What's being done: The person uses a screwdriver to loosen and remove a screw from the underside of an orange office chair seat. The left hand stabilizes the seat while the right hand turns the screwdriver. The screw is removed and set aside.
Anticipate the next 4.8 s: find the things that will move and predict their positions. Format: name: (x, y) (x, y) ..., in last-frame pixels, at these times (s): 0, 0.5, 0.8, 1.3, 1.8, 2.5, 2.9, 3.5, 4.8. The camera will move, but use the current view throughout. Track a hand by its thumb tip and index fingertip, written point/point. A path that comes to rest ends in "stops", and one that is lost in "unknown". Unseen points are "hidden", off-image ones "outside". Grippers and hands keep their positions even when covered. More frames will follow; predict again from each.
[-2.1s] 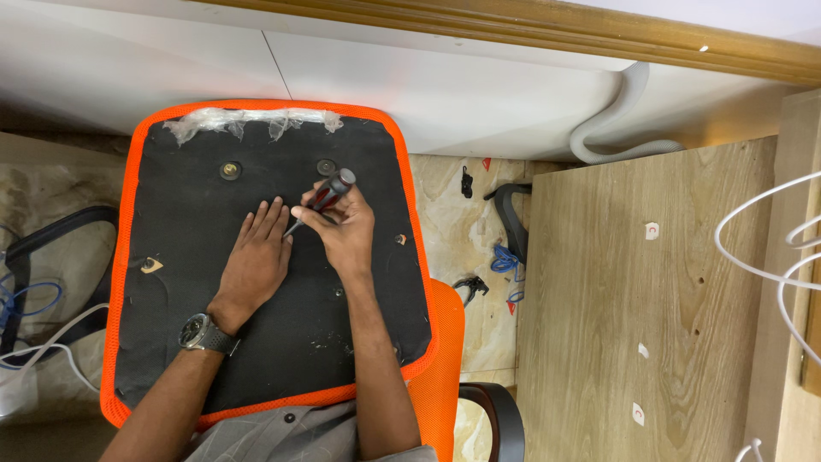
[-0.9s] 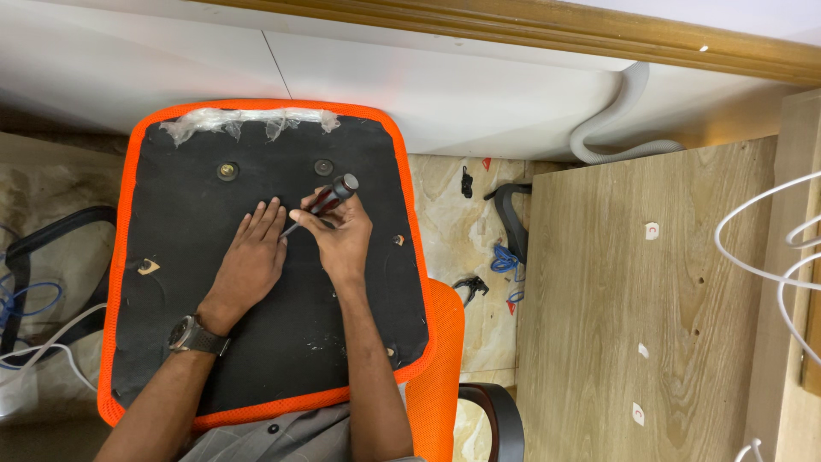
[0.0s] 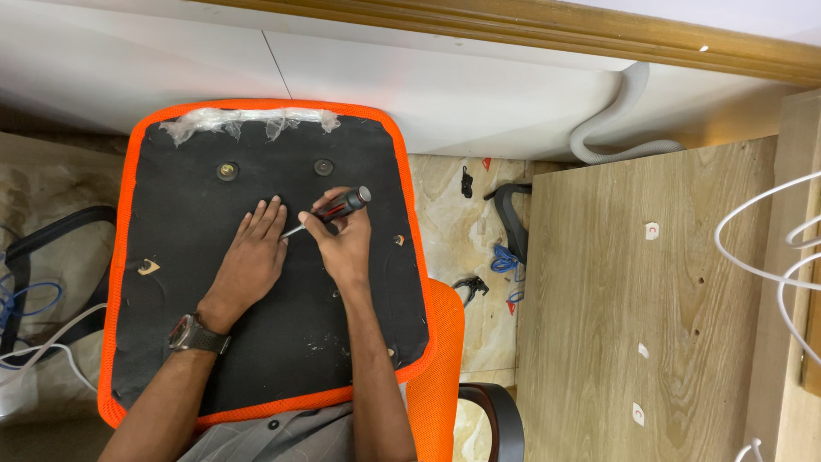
black and red screwdriver: (331, 212) (319, 199) (328, 213) (327, 208) (327, 207) stops

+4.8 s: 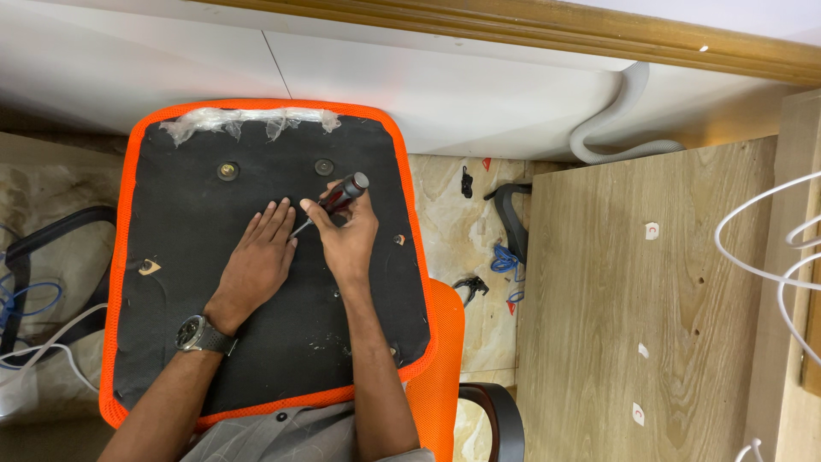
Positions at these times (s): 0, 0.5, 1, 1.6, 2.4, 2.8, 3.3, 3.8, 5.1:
right hand: (308, 207)/(328, 187) (307, 212)/(321, 183) (295, 212)/(311, 190) (299, 212)/(319, 186) (311, 217)/(318, 187) (303, 219)/(321, 189) (303, 215)/(321, 190) (306, 212)/(333, 193) (290, 217)/(311, 193)

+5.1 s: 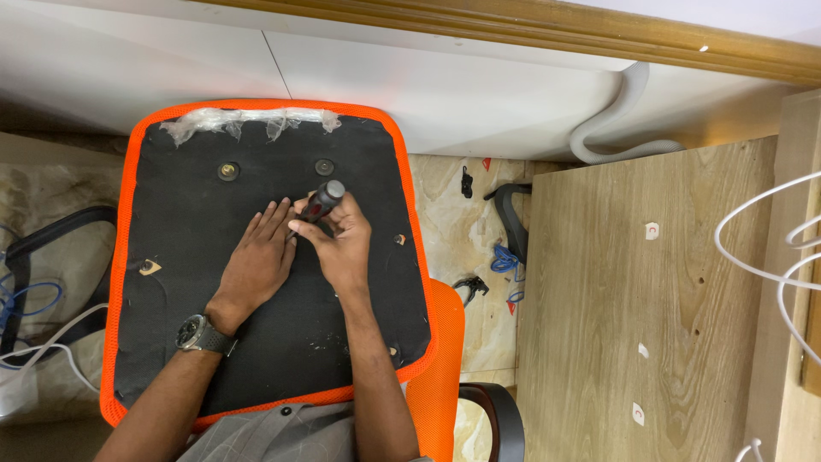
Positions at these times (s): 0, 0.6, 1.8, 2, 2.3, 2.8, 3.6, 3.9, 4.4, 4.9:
black and red screwdriver: (318, 208) (327, 202) (329, 204) (337, 213) (336, 209) (329, 205) (335, 208) (337, 206) (338, 208) (346, 220)
right hand: (290, 217)/(311, 193) (298, 218)/(321, 190) (300, 218)/(322, 193) (308, 211)/(334, 190) (307, 213)/(332, 192) (303, 219)/(323, 190) (310, 219)/(332, 192) (313, 219)/(334, 192) (316, 217)/(337, 195) (325, 214)/(346, 194)

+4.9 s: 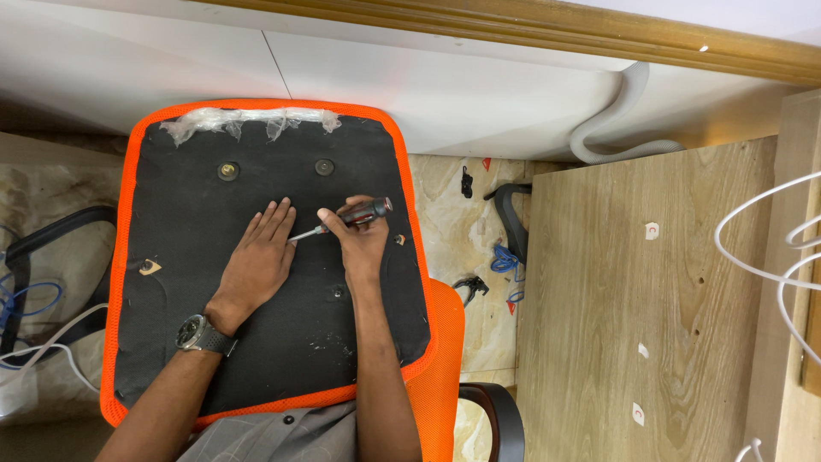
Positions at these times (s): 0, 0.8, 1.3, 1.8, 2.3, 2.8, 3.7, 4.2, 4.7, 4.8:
black and red screwdriver: (345, 219) (342, 213) (336, 208) (346, 218) (338, 207) (338, 208) (346, 214) (341, 209) stops

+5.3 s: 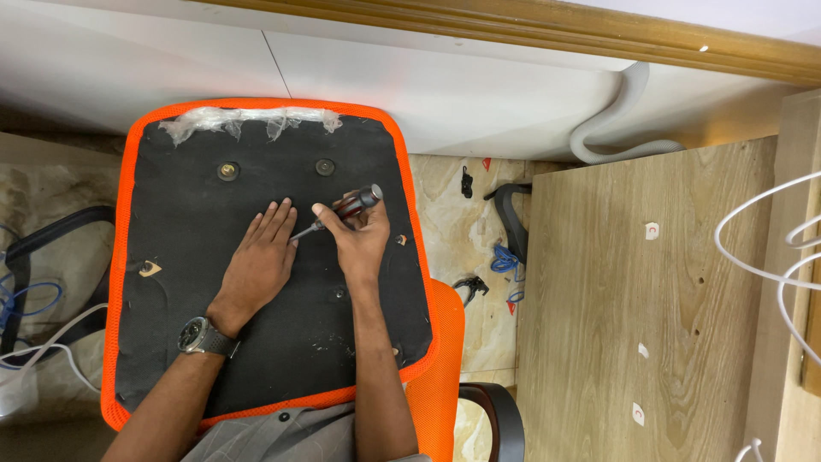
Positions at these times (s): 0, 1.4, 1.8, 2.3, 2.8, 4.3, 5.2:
right hand: (321, 211)/(342, 194) (310, 218)/(328, 195) (314, 217)/(330, 195) (318, 210)/(344, 190) (313, 218)/(331, 190) stops

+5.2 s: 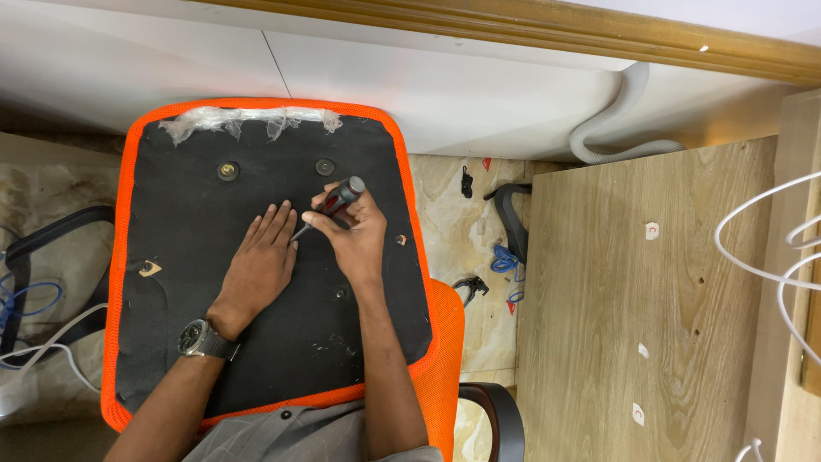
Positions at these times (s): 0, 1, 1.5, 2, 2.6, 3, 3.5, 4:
right hand: (309, 213)/(326, 190) (311, 219)/(328, 189) (314, 215)/(334, 194) (318, 213)/(342, 191) (316, 215)/(336, 195) (320, 209)/(344, 192) (319, 214)/(342, 189) (311, 217)/(325, 192)

